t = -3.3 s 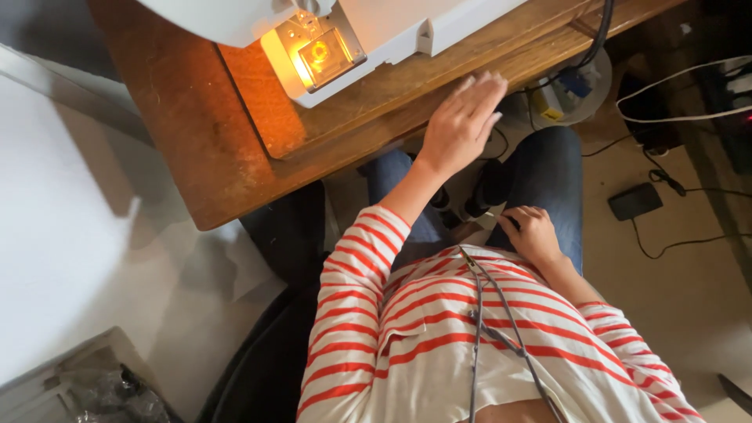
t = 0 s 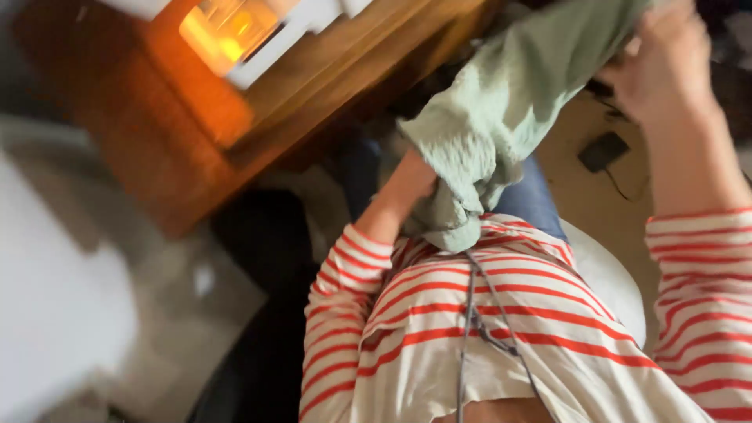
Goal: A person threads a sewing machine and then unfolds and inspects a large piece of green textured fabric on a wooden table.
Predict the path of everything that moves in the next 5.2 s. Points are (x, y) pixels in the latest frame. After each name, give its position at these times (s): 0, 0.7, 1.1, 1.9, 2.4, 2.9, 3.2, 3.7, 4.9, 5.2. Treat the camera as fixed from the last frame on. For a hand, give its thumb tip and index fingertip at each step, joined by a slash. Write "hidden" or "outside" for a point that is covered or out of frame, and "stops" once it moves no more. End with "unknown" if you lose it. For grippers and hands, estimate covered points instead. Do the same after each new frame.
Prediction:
green textured fabric garment: (499, 112) (402, 155) (432, 139) (382, 187) (372, 181) (397, 151) (390, 160) (386, 168) (413, 167) (459, 154)
left hand: (465, 159)/(486, 110) (364, 158)/(340, 149) (394, 186)/(392, 184) (322, 161)/(369, 157) (308, 163)/(324, 177) (350, 173)/(348, 158) (327, 153)/(333, 153) (359, 155)/(357, 158) (398, 181)/(371, 164) (428, 204)/(387, 147)

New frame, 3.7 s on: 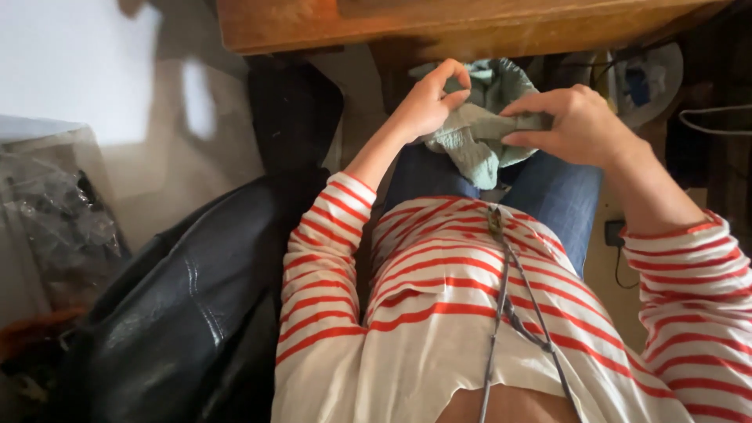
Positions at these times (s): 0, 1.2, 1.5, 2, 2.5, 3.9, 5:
green textured fabric garment: (484, 120) (552, 127) (708, 120) (529, 163) (508, 159) (495, 163) (514, 83)
left hand: (466, 90)/(463, 91) (534, 130)/(513, 97) outside (572, 104)/(542, 104) (552, 99)/(518, 109) (535, 115)/(526, 110) (579, 110)/(575, 115)
right hand: (511, 137)/(505, 115) (604, 112)/(601, 87) outside (598, 151)/(590, 134) (575, 118)/(564, 114) (552, 121)/(549, 119) outside

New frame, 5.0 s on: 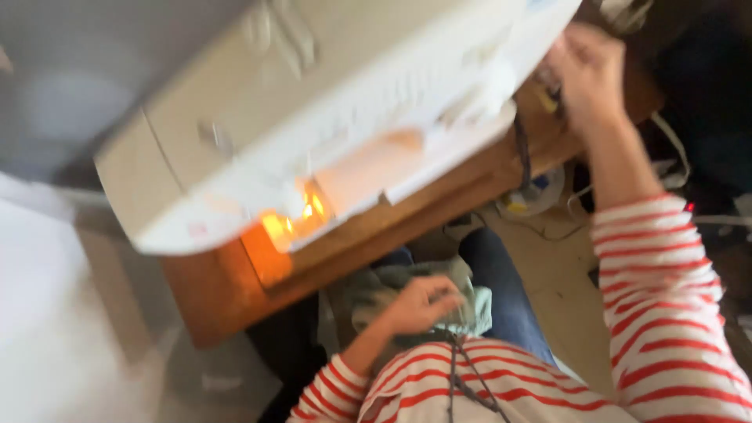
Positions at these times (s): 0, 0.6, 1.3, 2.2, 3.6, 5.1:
green textured fabric garment: (405, 294) (487, 248) (547, 228) hidden outside outside
left hand: (459, 297)/(459, 300) (560, 278)/(558, 288) (548, 260)/(531, 269) unknown
right hand: (550, 46)/(542, 39) (549, 28)/(520, 36) (542, 35)/outside outside outside outside

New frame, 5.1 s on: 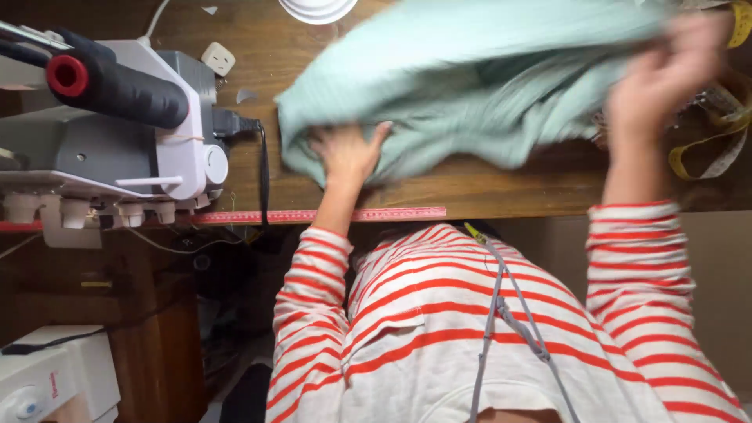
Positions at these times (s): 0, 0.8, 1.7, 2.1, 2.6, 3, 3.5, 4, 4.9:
green textured fabric garment: (458, 82) (483, 104) (454, 74) outside (466, 117) (472, 119) (453, 118) (446, 131) (448, 131)
left hand: (397, 129)/(358, 89) (417, 94)/(425, 77) (433, 166)/(421, 128) (398, 22)/(380, 16) (374, 191)/(377, 189) (471, 147)/(467, 98) (465, 209)/(463, 196) (472, 223)/(476, 189) (491, 229)/(528, 189)
right hand: (656, 56)/(653, 40) (565, 25)/(561, 31) (508, 166)/(516, 132) unknown

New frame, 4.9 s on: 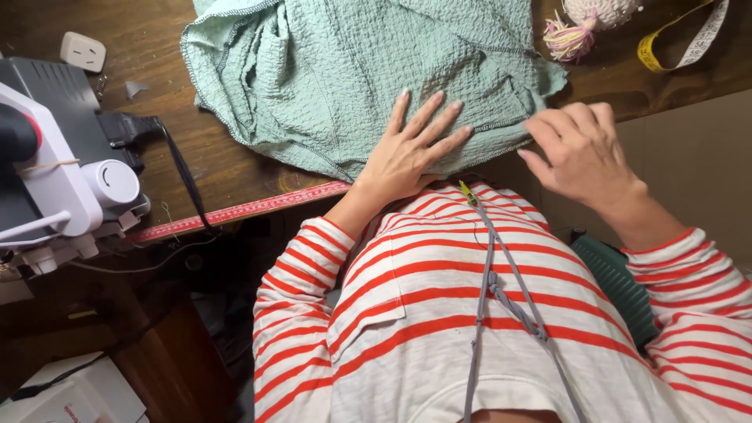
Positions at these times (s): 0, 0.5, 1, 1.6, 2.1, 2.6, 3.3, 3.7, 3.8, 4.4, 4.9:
green textured fabric garment: (370, 80) (364, 76) (362, 77) (371, 82) (382, 82) (384, 71) (374, 67) (396, 84) (393, 84) (396, 85) (395, 93)
left hand: (445, 181)/(473, 129) (445, 172)/(477, 150) (450, 184)/(475, 153) (461, 123)/(470, 76) (474, 177)/(473, 127) (471, 93)/(472, 95) (449, 105)/(458, 82) (491, 133)/(507, 92) (479, 136)/(496, 88) (486, 181)/(497, 134) (460, 167)/(471, 155)
right hand: (521, 148)/(525, 124) (469, 71)/(442, 63) outside (477, 90)/(468, 56) (501, 156)/(500, 130) (535, 94)/(540, 92) (537, 69)/(542, 65) (564, 106)/(588, 95) (582, 104)/(597, 98) (566, 143)/(559, 140) (529, 146)/(520, 142)

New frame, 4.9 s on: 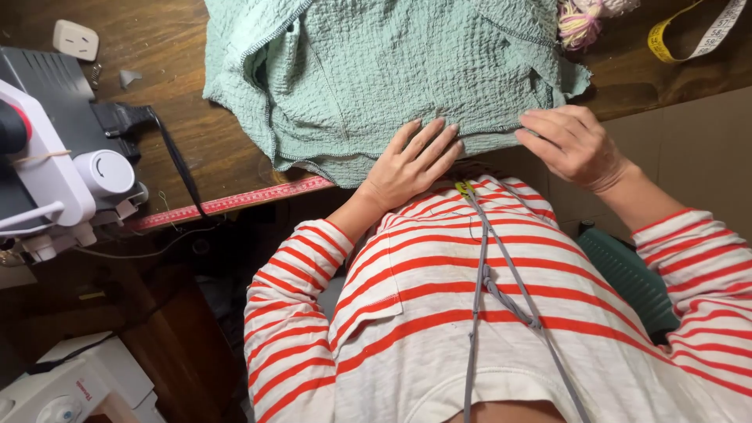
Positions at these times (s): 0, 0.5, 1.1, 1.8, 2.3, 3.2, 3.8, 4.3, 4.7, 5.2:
left hand: (450, 159)/(461, 146) (445, 112)/(440, 104) (445, 107)/(437, 101) (492, 146)/(500, 122) (495, 115)/(490, 78) (496, 117)/(466, 101) (511, 148)/(528, 114) (515, 147)/(519, 117) (522, 153)/(529, 116) (516, 160)/(527, 113)
right hand: (523, 138)/(514, 133) (502, 145)/(514, 105) (524, 88)/(536, 91) (511, 83)/(533, 88) (524, 119)/(537, 94) (535, 83)/(553, 86) (537, 79)/(554, 85) (547, 85)/(557, 83) (602, 33)/(633, 18) outside/(674, 12)

